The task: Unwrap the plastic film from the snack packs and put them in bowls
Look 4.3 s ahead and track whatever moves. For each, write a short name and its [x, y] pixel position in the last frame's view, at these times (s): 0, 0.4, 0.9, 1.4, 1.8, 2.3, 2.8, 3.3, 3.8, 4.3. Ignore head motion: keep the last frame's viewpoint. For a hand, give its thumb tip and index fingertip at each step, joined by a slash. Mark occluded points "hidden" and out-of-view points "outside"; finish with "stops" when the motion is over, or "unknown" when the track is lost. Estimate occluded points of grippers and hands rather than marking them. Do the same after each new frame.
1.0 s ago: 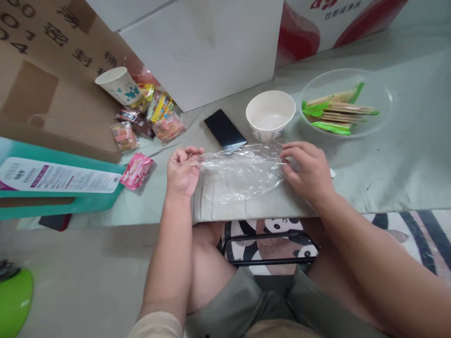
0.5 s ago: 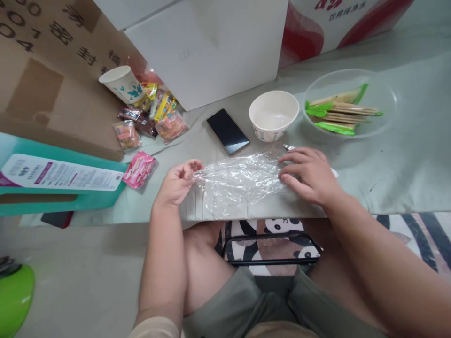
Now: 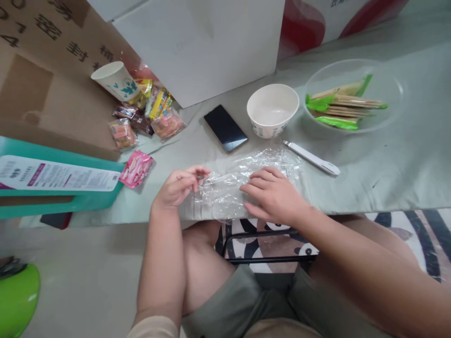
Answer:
clear plastic film: [243, 182] [247, 183] [240, 181] [235, 173] [245, 180] [248, 171] [241, 189] [248, 182] [259, 179] [256, 171]
left hand: [196, 179]/[197, 190] [225, 179]/[223, 167] [234, 177]/[227, 182] [225, 172]/[219, 175] [234, 165]/[229, 178] [240, 179]/[239, 182] [227, 177]/[231, 161] [241, 177]/[239, 164] [244, 172]/[240, 164] [218, 155]/[215, 162]
right hand: [245, 201]/[241, 192] [247, 203]/[251, 205] [252, 191]/[252, 187] [270, 165]/[270, 146] [267, 173]/[264, 152] [268, 180]/[262, 165] [261, 178]/[266, 159] [258, 176]/[263, 159] [270, 167]/[276, 156] [275, 165]/[281, 154]

